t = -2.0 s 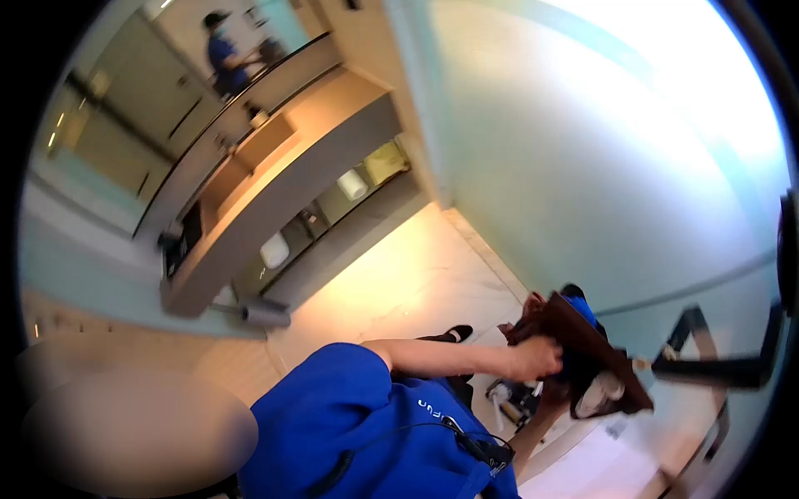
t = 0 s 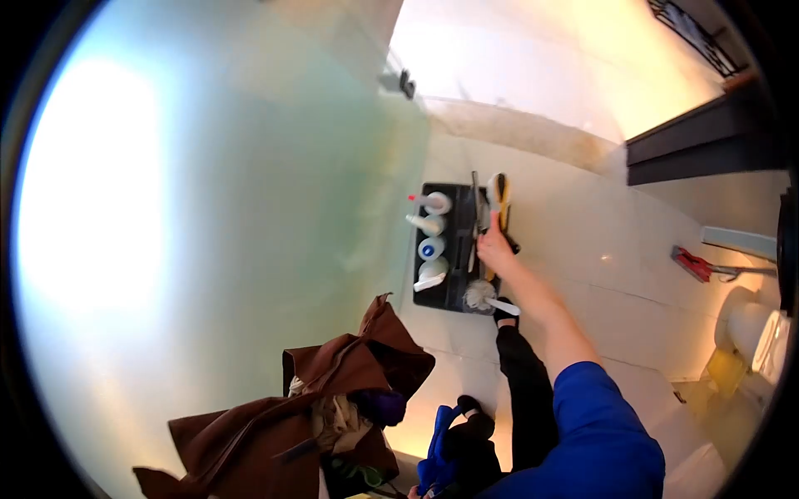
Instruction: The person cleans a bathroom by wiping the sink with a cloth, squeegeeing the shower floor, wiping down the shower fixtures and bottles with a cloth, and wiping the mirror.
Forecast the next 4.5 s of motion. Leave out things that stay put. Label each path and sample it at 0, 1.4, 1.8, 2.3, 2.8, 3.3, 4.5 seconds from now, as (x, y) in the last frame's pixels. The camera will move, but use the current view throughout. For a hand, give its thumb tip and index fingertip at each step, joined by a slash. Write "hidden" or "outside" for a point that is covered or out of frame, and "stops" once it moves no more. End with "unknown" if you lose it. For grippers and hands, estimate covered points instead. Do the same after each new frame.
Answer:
blue cloth: (436, 459) outside outside outside hidden hidden hidden
metal squeegee with black handle: (477, 225) outside outside hidden hidden hidden hidden
frosted glass shower door with black handle: hidden (742, 292) (742, 292) hidden (695, 434) stops
right hand: (494, 225)/(485, 217) outside outside unknown

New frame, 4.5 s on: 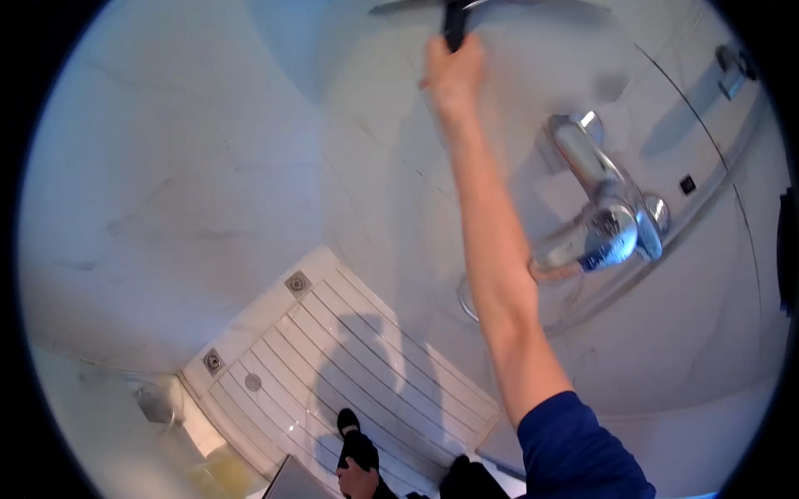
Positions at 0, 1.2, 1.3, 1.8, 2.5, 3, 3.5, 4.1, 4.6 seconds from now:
metal squeegee with black handle: (457, 12) (372, 146) (399, 235) (321, 213) (402, 301) (491, 391) (522, 402) (535, 418) (483, 452)
left hand: (368, 469)/(349, 458) (378, 398)/(371, 391) (375, 394)/(369, 387) (367, 378)/(363, 372) (392, 398)/(388, 392) (423, 425)/(420, 419) (432, 433)/(430, 427) (432, 435)/(430, 430) (435, 439)/(432, 435)
right hand: (425, 59)/(437, 67) (356, 182)/(361, 186) (391, 265)/(395, 264) (327, 237)/(336, 238) (407, 325)/(415, 326) (488, 404)/(494, 405) (514, 415)/(518, 419) (525, 421)/(522, 428) (474, 453)/(473, 459)

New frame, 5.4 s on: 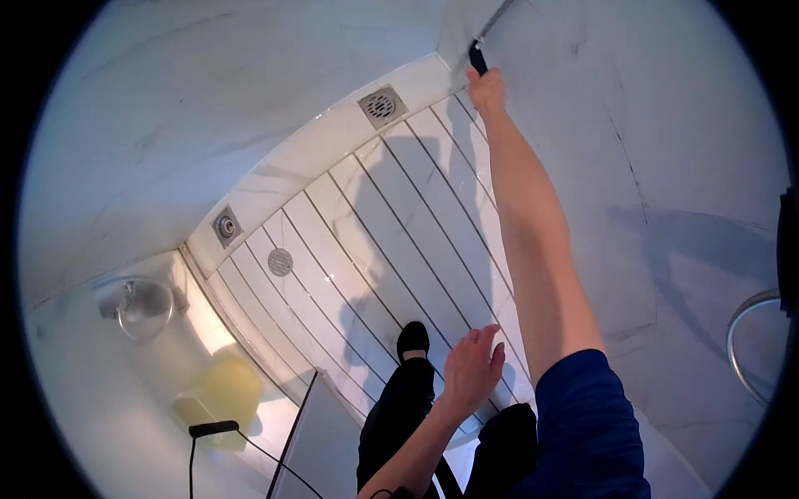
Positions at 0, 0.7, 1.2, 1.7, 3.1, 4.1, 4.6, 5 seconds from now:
metal squeegee with black handle: (477, 50) (613, 348) (568, 396) (517, 274) (498, 378) (328, 265) (426, 395) (446, 392)
frosted glass shower door with black handle: (325, 447) (325, 447) (325, 447) (325, 447) (325, 447) outside outside (312, 484)
left hand: (499, 348)/(495, 330) (535, 410)/(532, 397) (527, 443)/(526, 432) (504, 397)/(501, 382) (489, 430)/(486, 418) (286, 478)/(260, 470) (284, 489)/(267, 484) (278, 489)/(260, 481)
right hand: (471, 71)/(486, 83) (604, 368)/(608, 370) (571, 400)/(579, 396) (517, 253)/(521, 249) (489, 362)/(499, 360) (337, 256)/(344, 250) (431, 395)/(437, 387) (440, 390)/(437, 383)

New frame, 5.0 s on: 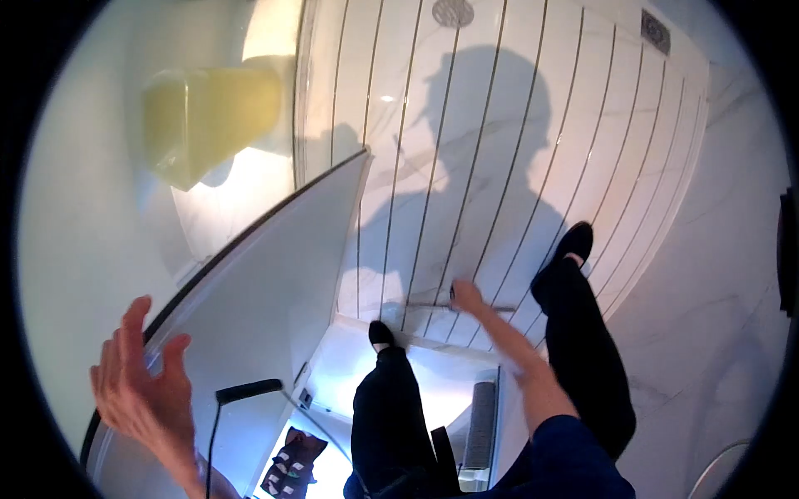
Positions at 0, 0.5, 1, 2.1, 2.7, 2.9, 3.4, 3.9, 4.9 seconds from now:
metal squeegee with black handle: (457, 303) (564, 28) (505, 45) (465, 39) (383, 282) (380, 290) (403, 208) (384, 81) outside
frosted glass shower door with black handle: (231, 331) (214, 376) (206, 403) (194, 424) (143, 458) (145, 433) (235, 368) (226, 397) (225, 400)
left hand: (167, 331)/(137, 300) (153, 318)/(134, 282) (143, 312)/(137, 274) (153, 311)/(138, 292) (166, 276)/(153, 248) (158, 266)/(143, 238) (189, 359)/(178, 356) (191, 371)/(192, 377) (197, 377)/(190, 378)
right hand: (453, 296)/(456, 287) (572, 23)/(582, 22) (508, 24)/(517, 24) (460, 13)/(467, 14) (373, 278)/(373, 263) (378, 274)/(381, 258) (392, 180)/(397, 171) (376, 71)/(378, 60) outside

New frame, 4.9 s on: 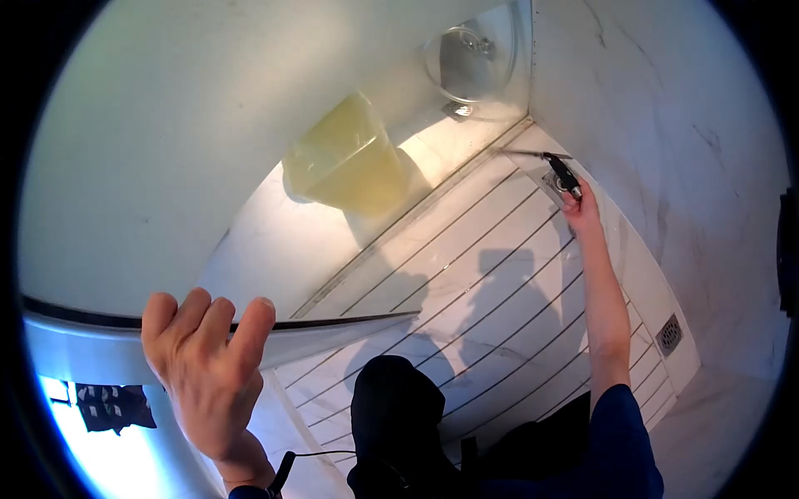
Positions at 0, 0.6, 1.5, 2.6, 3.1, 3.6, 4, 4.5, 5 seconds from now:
metal squeegee with black handle: (556, 163) (497, 113) (541, 249) (682, 220) (721, 362) (629, 357) (617, 242) (641, 250) (682, 341)
frosted glass shower door with black handle: (181, 347) (196, 292) (212, 267) (279, 345) (288, 349) (234, 351) (252, 353) (272, 348) (256, 350)
left hand: (237, 329)/(245, 328) (230, 284)/(236, 283) (188, 229)/(218, 202) (194, 292)/(217, 255) (155, 259)/(183, 209) (143, 258)/(172, 213) (173, 284)/(192, 246) (181, 281)/(204, 239) (157, 277)/(180, 241)
right hand: (580, 175)/(574, 181) (499, 136)/(480, 132) (557, 267)/(549, 280) (701, 241)/(699, 240) (728, 386)/(727, 386) (643, 343)/(647, 352) (622, 229)/(630, 235) (653, 236)/(655, 245) (696, 333)/(697, 340)

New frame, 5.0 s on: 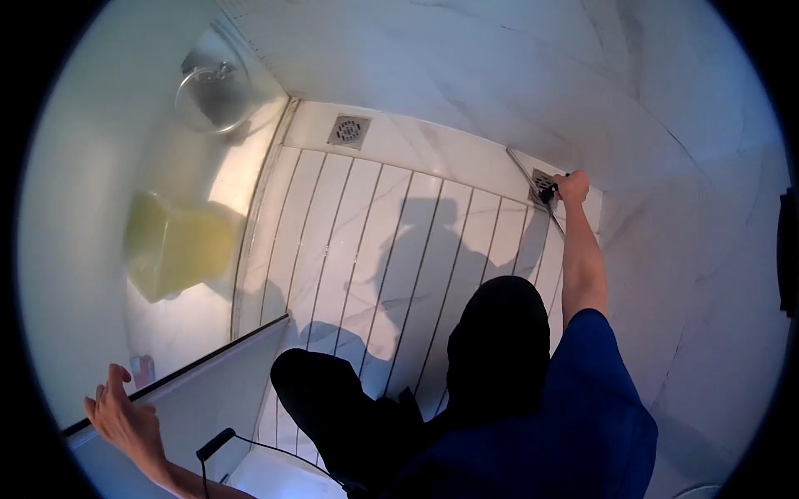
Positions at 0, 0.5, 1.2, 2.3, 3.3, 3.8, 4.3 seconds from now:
metal squeegee with black handle: (547, 193) (585, 239) (584, 243) (624, 266) (577, 311) hidden hidden
frosted glass shower door with black handle: (194, 418) (193, 421) (195, 429) (217, 416) hidden hidden hidden
left hand: (126, 416)/(120, 388) (124, 422)/(117, 394) (129, 427)/(122, 397) (139, 419)/(121, 378) (163, 466)/(146, 447) unknown
right hand: (557, 178)/(563, 183) (592, 219)/(604, 217) (590, 224)/(601, 222) (634, 248)/(640, 246) (568, 321)/(591, 310) unknown

